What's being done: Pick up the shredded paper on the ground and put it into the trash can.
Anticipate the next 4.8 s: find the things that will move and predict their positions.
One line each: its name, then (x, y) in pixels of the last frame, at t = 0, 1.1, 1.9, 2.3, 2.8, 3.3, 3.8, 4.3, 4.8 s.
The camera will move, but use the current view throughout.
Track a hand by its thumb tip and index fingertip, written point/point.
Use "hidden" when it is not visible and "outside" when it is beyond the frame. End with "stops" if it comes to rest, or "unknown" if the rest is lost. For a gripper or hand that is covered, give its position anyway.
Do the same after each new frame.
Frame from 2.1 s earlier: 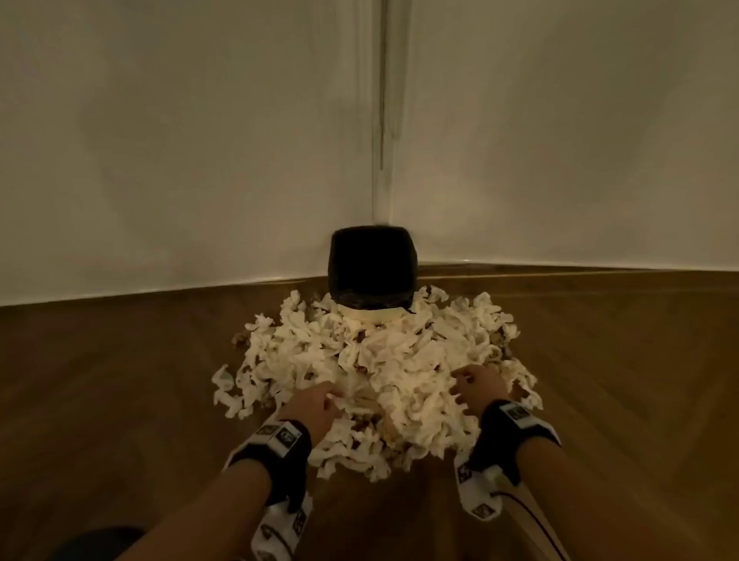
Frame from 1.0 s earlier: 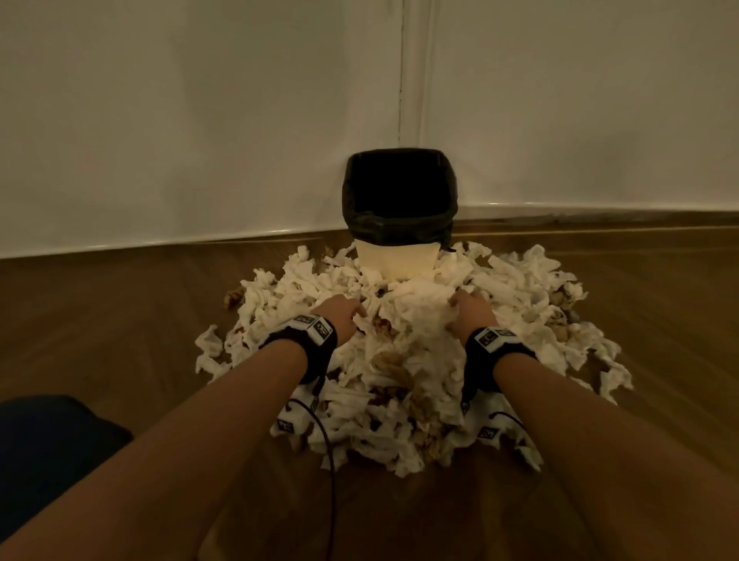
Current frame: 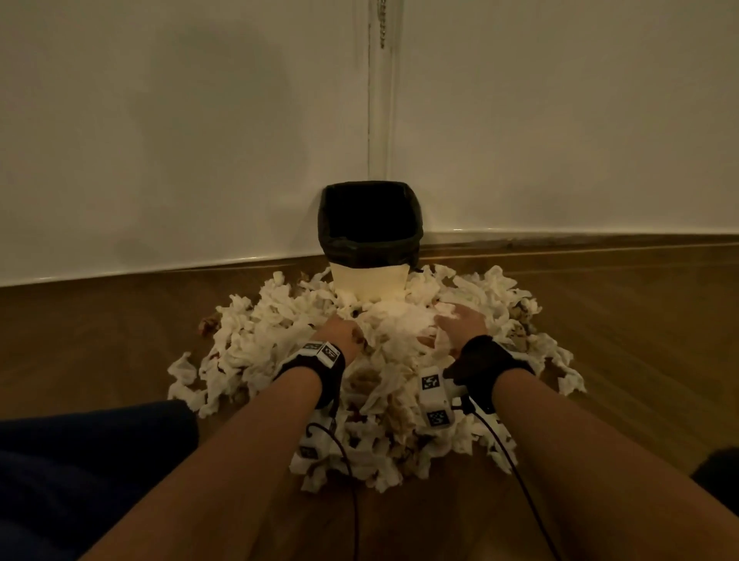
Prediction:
small white paper scrap: hidden (368, 277) (350, 192) hidden hidden hidden hidden hidden hidden
crumpled white paper piece: (410, 322) (432, 257) (385, 202) hidden hidden hidden hidden hidden hidden
crumpled white paper piece: hidden hidden hidden hidden hidden hidden (399, 317) (384, 292) (379, 276)
crumpled white paper piece: hidden hidden hidden hidden hidden hidden hidden (475, 340) (508, 294)
left hand: (354, 337)/(358, 335) (355, 267)/(365, 267) (346, 201)/(341, 184) (351, 217)/(363, 209) (375, 325)/(385, 329) (393, 355)/(407, 323) (382, 316)/(398, 309) (370, 300)/(376, 286) (364, 265)/(367, 256)
right hand: (435, 318)/(444, 309) (443, 259)/(447, 248) (399, 183)/(401, 178) (418, 212)/(411, 210) (437, 314)/(428, 320) (462, 326)/(455, 326) (457, 347)/(471, 331) (484, 338)/(475, 330) (495, 304)/(495, 291)

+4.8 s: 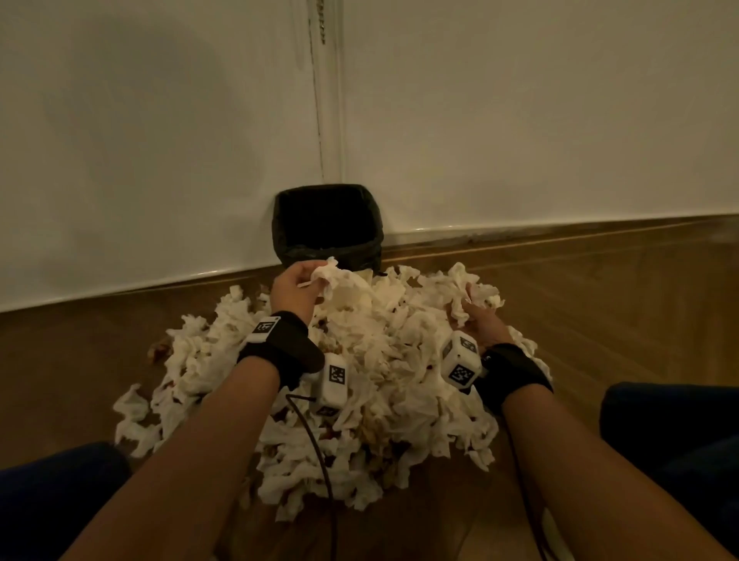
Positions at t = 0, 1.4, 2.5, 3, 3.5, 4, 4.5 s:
small white paper wad: hidden hidden hidden (368, 395) (358, 315) (328, 221) (318, 207)
crumpled white paper piece: hidden hidden hidden (408, 320) (423, 285) (406, 208) (357, 202)
left hand: (326, 274)/(329, 264) (317, 249)/(335, 249) (350, 383)/(360, 372) (343, 418)/(359, 397) (350, 320)/(349, 317) (325, 226)/(323, 216) (314, 214)/(316, 200)
right hand: (462, 303)/(460, 290) (403, 236)/(387, 241) (418, 380)/(413, 382) (416, 324)/(418, 313) (439, 284)/(435, 274) (424, 206)/(420, 193) (364, 197)/(365, 188)

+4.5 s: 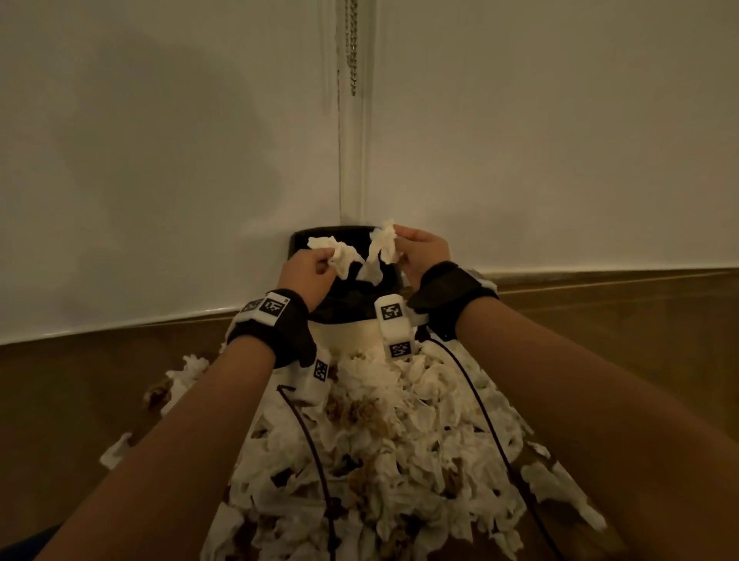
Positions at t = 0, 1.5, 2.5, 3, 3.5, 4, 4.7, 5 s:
twisted brown paper strip: hidden hidden hidden hidden (323, 266) (313, 238) hidden hidden
thin white paper strip: hidden hidden hidden (369, 420) (395, 317) (375, 245) hidden hidden
left hand: (333, 261)/(335, 246) (352, 371)/(367, 365) (300, 355)/(317, 343) (314, 338)/(321, 318) (317, 255)/(305, 221) (319, 237)/(310, 221) (334, 255)/(349, 245) (367, 326)/(382, 327)
right hand: (387, 246)/(387, 234) (403, 403)/(387, 403) (338, 449)/(355, 411) (380, 424)/(376, 420) (405, 326)/(406, 321) (394, 244)/(392, 237) (411, 299)/(397, 295) (417, 369)/(406, 367)

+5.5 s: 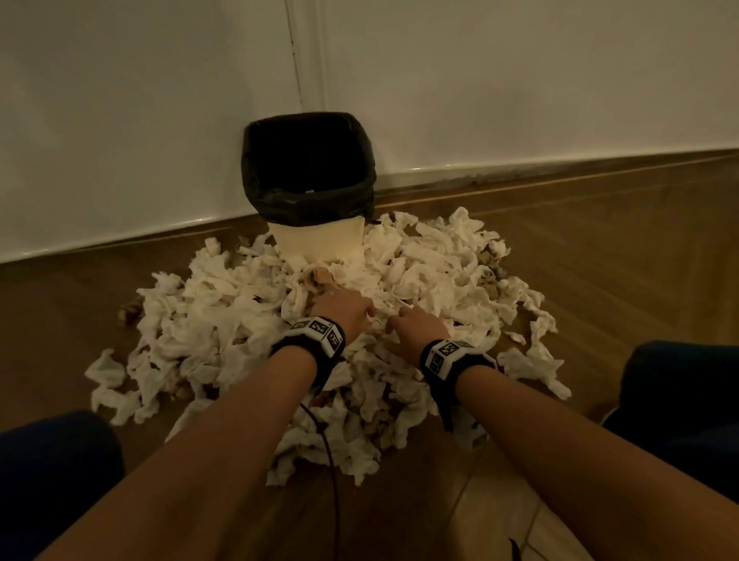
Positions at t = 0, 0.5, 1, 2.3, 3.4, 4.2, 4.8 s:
twisted white paper piece: hidden hidden (368, 324) (318, 154) hidden hidden hidden
crumpled white paper piece: hidden hidden (411, 302) (378, 165) hidden hidden hidden
left hand: (365, 311)/(371, 312) (370, 330)/(372, 318) (360, 351)/(369, 328) (304, 152)/(302, 146) (288, 207)/(298, 219) (310, 277)/(318, 271) (317, 262)/(320, 253)
right hand: (388, 340)/(389, 326) (406, 328)/(398, 325) (430, 305)/(419, 297) (400, 161)/(399, 147) (365, 217)/(360, 216) (362, 303)/(360, 285) (359, 327)/(342, 310)

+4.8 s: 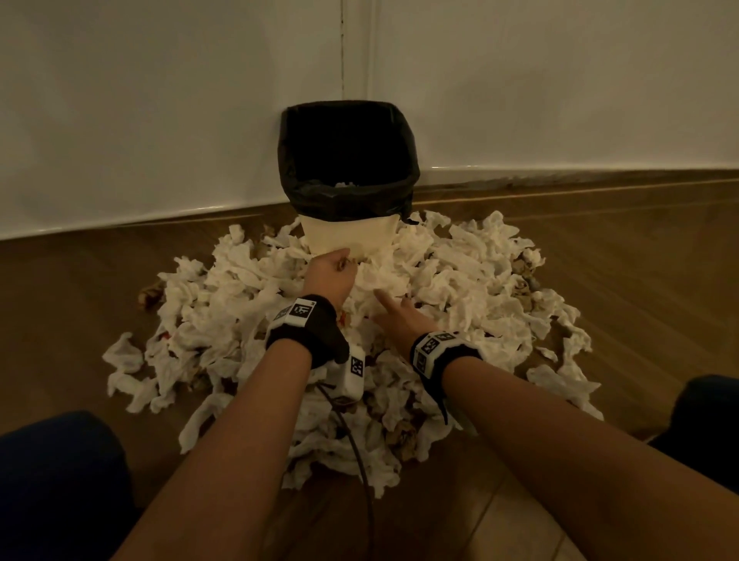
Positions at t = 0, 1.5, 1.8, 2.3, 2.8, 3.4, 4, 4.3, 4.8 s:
crumpled brown paper wad: hidden (358, 83) outside (330, 55) hidden hidden hidden hidden hidden
long white paper strip: (379, 283) (420, 134) (412, 0) (384, 49) (381, 173) stops
left hand: (348, 261)/(351, 251) (346, 81)/(341, 67) outside (325, 64)/(321, 52) (349, 161)/(349, 152) (370, 230)/(376, 230) (406, 314)/(410, 306) (406, 314)/(413, 303) (423, 329)/(424, 290)
right hand: (386, 331)/(368, 311) (445, 120)/(447, 102) outside (411, 38)/(415, 16) (405, 163)/(400, 146) (456, 263)/(444, 251) (439, 356)/(450, 325) (464, 348)/(459, 334) (509, 294)/(513, 281)

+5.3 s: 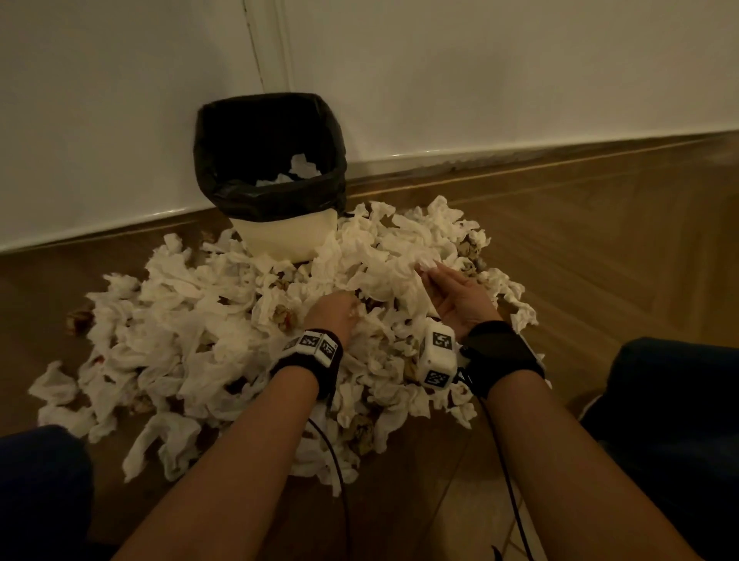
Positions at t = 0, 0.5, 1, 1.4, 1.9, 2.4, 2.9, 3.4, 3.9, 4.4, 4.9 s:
torn white paper strip: (360, 298) (343, 243) (275, 111) (250, 43) (287, 167) (287, 167) (287, 167) (287, 167) (287, 167) (287, 167) hidden
crumpled white paper piece: (413, 273) (397, 222) (336, 70) (297, 29) (304, 155) hidden hidden hidden hidden hidden hidden
small white paper scrap: hidden hidden hidden hidden hidden hidden hidden hidden (337, 236) (340, 228) (288, 164)
large crumpled white paper piece: hidden hidden hidden hidden hidden hidden hidden hidden (425, 327) (412, 294) (389, 180)
left hand: (356, 309)/(357, 301) (325, 228)/(326, 214) (237, 76)/(229, 42) (205, 4)/outside (246, 135)/(244, 112) (332, 244)/(341, 241) (352, 300)/(358, 283) (355, 258)/(356, 240) (337, 246)/(342, 244) (334, 233)/(338, 218) (283, 165)/(280, 156)
right hand: (431, 271)/(426, 261) (416, 228)/(415, 211) (367, 83)/(364, 56) (310, 38)/(306, 16) (307, 136)/(319, 128) (404, 232)/(397, 233) (414, 315)/(427, 299) (430, 342)/(426, 328) (400, 361)/(404, 338) (427, 280)/(429, 276) (414, 180)/(408, 170)

